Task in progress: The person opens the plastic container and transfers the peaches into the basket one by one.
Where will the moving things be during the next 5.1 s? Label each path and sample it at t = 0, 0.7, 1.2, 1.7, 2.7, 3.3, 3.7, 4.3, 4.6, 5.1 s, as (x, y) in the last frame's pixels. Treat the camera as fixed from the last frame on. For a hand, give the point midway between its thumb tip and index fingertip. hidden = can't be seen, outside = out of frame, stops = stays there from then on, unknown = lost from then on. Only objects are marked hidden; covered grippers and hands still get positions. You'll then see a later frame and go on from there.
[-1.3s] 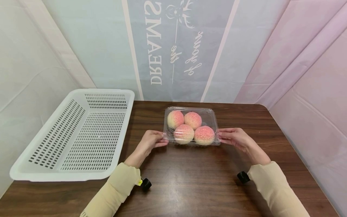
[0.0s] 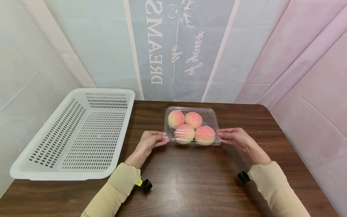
left hand: (167, 137) (168, 137) (167, 136) (167, 130) (167, 125) (168, 124) (168, 125) (171, 126) (173, 126) (180, 125)

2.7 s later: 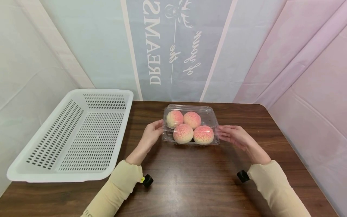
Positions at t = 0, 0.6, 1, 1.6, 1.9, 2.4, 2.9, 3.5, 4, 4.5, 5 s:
left hand: (165, 125) (167, 124) (167, 125) (170, 126) (172, 126) (178, 125) (182, 126) (184, 131) (186, 133) (188, 133) (189, 134)

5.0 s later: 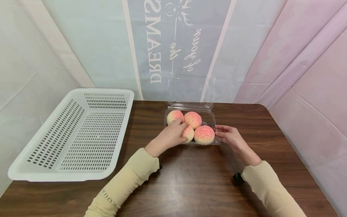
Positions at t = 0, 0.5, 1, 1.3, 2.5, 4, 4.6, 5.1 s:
pink and yellow peach: (184, 134) (184, 134) (184, 134) (184, 133) (184, 132) (184, 131) (185, 129) (186, 127)
left hand: (190, 134) (192, 133) (193, 134) (193, 135) (194, 132) (193, 130) (193, 129) (195, 126)

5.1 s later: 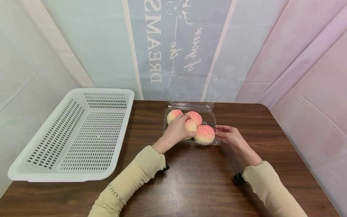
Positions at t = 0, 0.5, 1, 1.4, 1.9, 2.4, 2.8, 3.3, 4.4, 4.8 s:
pink and yellow peach: (187, 127) (187, 124) (186, 122) (187, 120) (187, 117) (187, 115) (188, 113) (187, 111) (185, 109) (184, 108)
left hand: (196, 126) (196, 124) (197, 122) (198, 121) (199, 118) (197, 116) (198, 114) (198, 113) (196, 113) (194, 112)

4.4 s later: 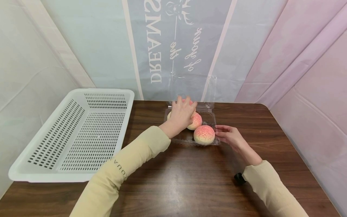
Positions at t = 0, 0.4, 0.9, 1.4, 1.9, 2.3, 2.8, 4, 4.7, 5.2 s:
pink and yellow peach: (185, 109) (184, 108) (183, 108) (182, 107) (181, 107) (182, 108) (181, 107) (179, 108) (175, 106) (170, 104)
left hand: (196, 113) (194, 112) (193, 109) (190, 108) (190, 108) (191, 108) (191, 108) (188, 113) (184, 111) (177, 108)

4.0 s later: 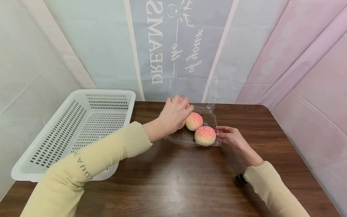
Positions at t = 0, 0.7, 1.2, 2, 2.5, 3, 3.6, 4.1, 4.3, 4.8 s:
pink and yellow peach: (180, 108) (176, 107) (172, 105) (163, 101) (157, 99) (151, 97) (142, 96) (136, 94) (134, 94) (128, 93)
left hand: (189, 114) (185, 112) (178, 109) (171, 105) (163, 103) (156, 102) (149, 101) (143, 98) (141, 97) (133, 94)

